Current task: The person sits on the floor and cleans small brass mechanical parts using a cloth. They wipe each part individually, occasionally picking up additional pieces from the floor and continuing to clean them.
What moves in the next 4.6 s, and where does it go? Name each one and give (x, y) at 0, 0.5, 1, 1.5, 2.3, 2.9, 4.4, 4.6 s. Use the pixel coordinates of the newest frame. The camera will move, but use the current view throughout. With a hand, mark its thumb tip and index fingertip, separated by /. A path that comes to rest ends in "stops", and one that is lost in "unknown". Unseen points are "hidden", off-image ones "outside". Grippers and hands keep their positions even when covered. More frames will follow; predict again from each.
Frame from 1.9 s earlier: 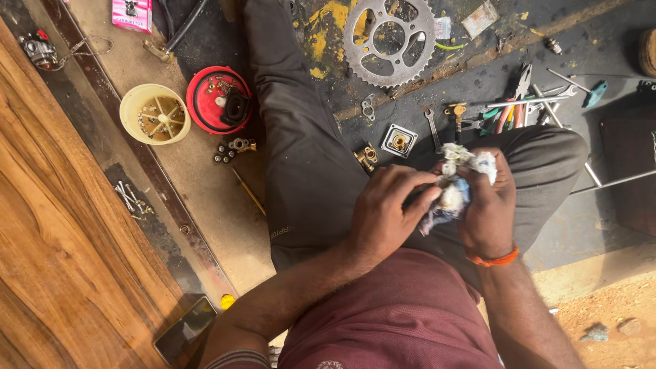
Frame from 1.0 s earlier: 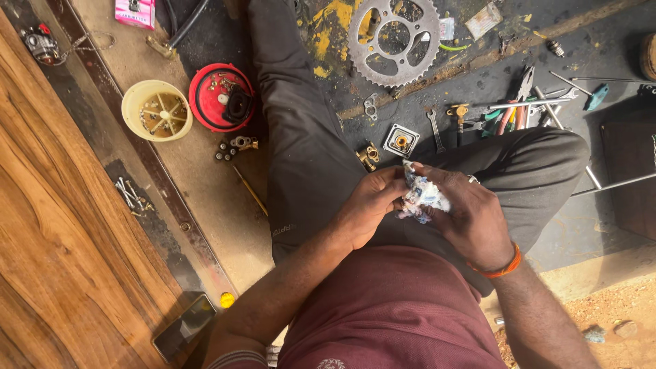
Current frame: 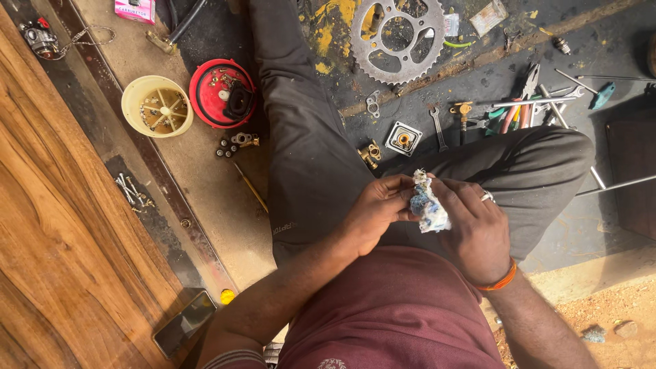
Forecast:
blue and white rag: (428, 205) (422, 248) (427, 204) (486, 178) (465, 191) (448, 205) (436, 208) (434, 209)
small brass ring: hidden (414, 175) (413, 174) (411, 173) (445, 195) (412, 171) (422, 200) (423, 203)
left hand: (414, 188)/(424, 190) (402, 174)/(410, 180) (409, 197)/(419, 193) (413, 178)/(405, 168) (439, 209)/(438, 193) (406, 180)/(411, 178) (415, 184)/(412, 184) (418, 213)/(407, 209)
right hand: (435, 219)/(434, 179) (430, 253)/(431, 226) (428, 217)/(424, 186) (528, 165)/(486, 147) (462, 186)/(448, 168) (455, 195)/(443, 181) (433, 230)/(425, 202) (439, 239)/(419, 214)

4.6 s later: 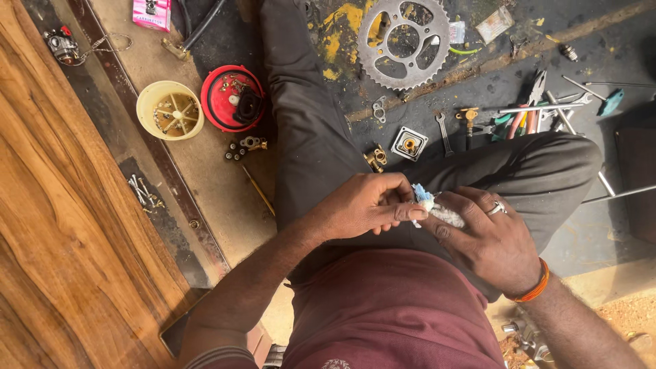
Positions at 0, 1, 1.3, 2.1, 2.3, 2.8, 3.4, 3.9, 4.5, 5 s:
blue and white rag: (435, 208) (446, 258) (450, 260) (444, 249) (441, 241) (454, 169) (484, 178) (419, 190) (410, 190) (469, 165)
small brass ring: (421, 202) (425, 216) (431, 221) (420, 209) (419, 203) (402, 187) (398, 171) hidden hidden (337, 72)
left hand: (419, 212)/(408, 209) (421, 241)/(430, 205) (421, 239)/(434, 210) (424, 232)/(427, 203) (419, 220)/(419, 194) (404, 181)/(406, 190) (399, 163)/(404, 182) (404, 178)/(412, 173) (409, 178)/(410, 180) (358, 68)/(358, 64)
right hand: (441, 238)/(420, 213) (448, 249)/(423, 225) (452, 248)/(425, 226) (445, 240)/(424, 221) (448, 235)/(434, 212) (453, 197)/(464, 158) (454, 196)/(454, 179) (431, 193)/(433, 180) (420, 196)/(424, 176) (466, 168)/(474, 158)

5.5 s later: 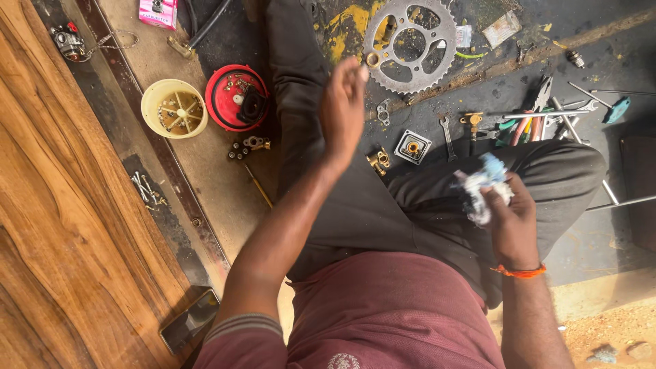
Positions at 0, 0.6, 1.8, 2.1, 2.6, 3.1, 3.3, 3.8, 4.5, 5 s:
blue and white rag: (484, 188) (453, 194) (536, 186) (435, 185) (483, 173) (471, 190) (481, 182) (468, 195) (470, 182) (446, 183)
flat silver oval flange plate: (383, 112) (383, 112) hidden hidden (449, 198) (449, 199) (449, 199) (450, 199) (433, 196) (422, 196)
left hand: (368, 80)/(362, 67) (445, 203)/(436, 197) (429, 141)/(430, 143) (427, 194)/(426, 190) (445, 204)/(440, 212) (442, 209)/(446, 208) (454, 221)/(456, 217) (431, 200)/(421, 198) (436, 201)/(436, 193) (411, 195)/(424, 196)
right hand: (484, 186)/(482, 174) (458, 190)/(457, 181) (552, 178)/(538, 170) (432, 198)/(430, 181) (472, 177)/(488, 170) (462, 201)/(455, 181) (469, 187)/(467, 178) (454, 199)/(464, 178) (461, 190)/(475, 180) (460, 195)/(454, 183)

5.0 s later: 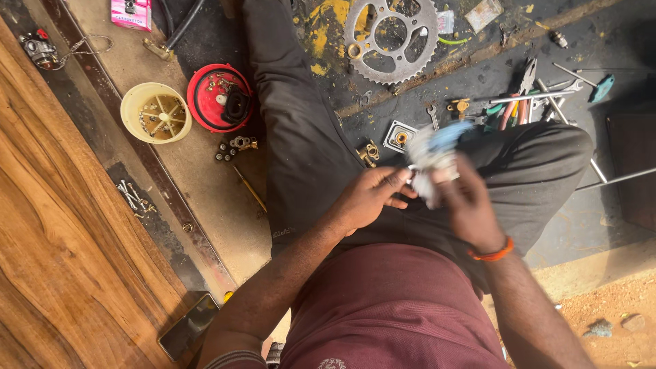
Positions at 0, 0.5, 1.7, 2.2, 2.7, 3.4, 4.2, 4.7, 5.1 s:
blue and white rag: (436, 159) (392, 147) (461, 175) (398, 182) (451, 203) (397, 194) (443, 193) (400, 194) (443, 184)
flat silver oval flange plate: (412, 174) (303, 177) (288, 177) stops
brass valve body: (368, 154) (373, 152) (374, 166) (374, 193) (357, 158) (367, 165) (378, 172) (377, 182) (388, 172)
left hand: (402, 174)/(415, 174) (301, 164)/(289, 172) (369, 141)/(393, 154) (383, 149)/(392, 163) (357, 136)/(374, 140) (370, 150)/(399, 168) (367, 133)/(408, 156) (378, 142)/(396, 154) (383, 140)/(403, 147)
right hand: (450, 169)/(443, 159) (386, 148)/(390, 126) (474, 157)/(457, 146) (417, 208)/(403, 182) (467, 189)/(441, 179) (406, 206)/(390, 174) (444, 197)/(439, 178) (420, 214)/(417, 185) (450, 175)/(449, 157)

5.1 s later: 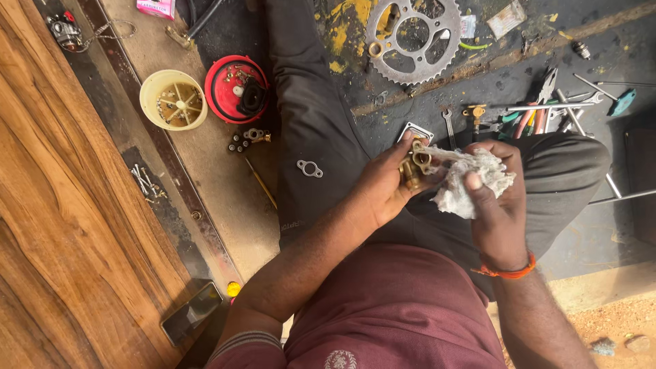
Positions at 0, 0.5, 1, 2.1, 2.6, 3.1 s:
blue and white rag: (472, 182) (549, 125) (420, 198) (510, 190) (573, 170) (461, 186)
brass valve body: (416, 167) (425, 210) hidden (426, 183) (409, 185) (444, 211)
left hand: (406, 136)/(426, 144) (432, 169)/(450, 186) (404, 148)/(418, 161) (421, 148)/(444, 163) (409, 124)/(468, 154) (459, 190)/(460, 191)
right hand: (482, 173)/(478, 156) (555, 124)/(549, 114) (434, 212)/(416, 182) (527, 180)/(518, 171) (552, 200)/(579, 182) (465, 204)/(477, 187)

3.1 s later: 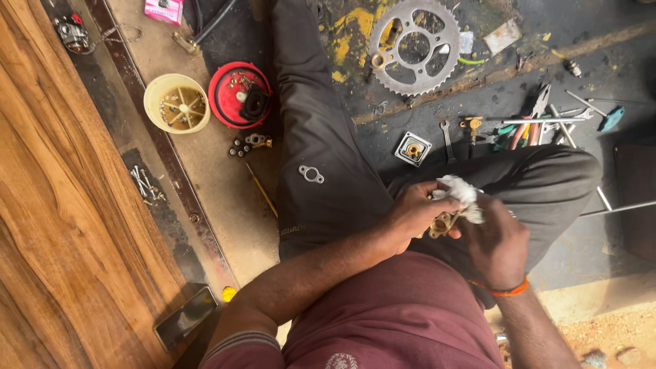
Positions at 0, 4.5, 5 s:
blue and white rag: (459, 197) (601, 240) (601, 240)
right hand: (463, 214)/(476, 198) outside outside

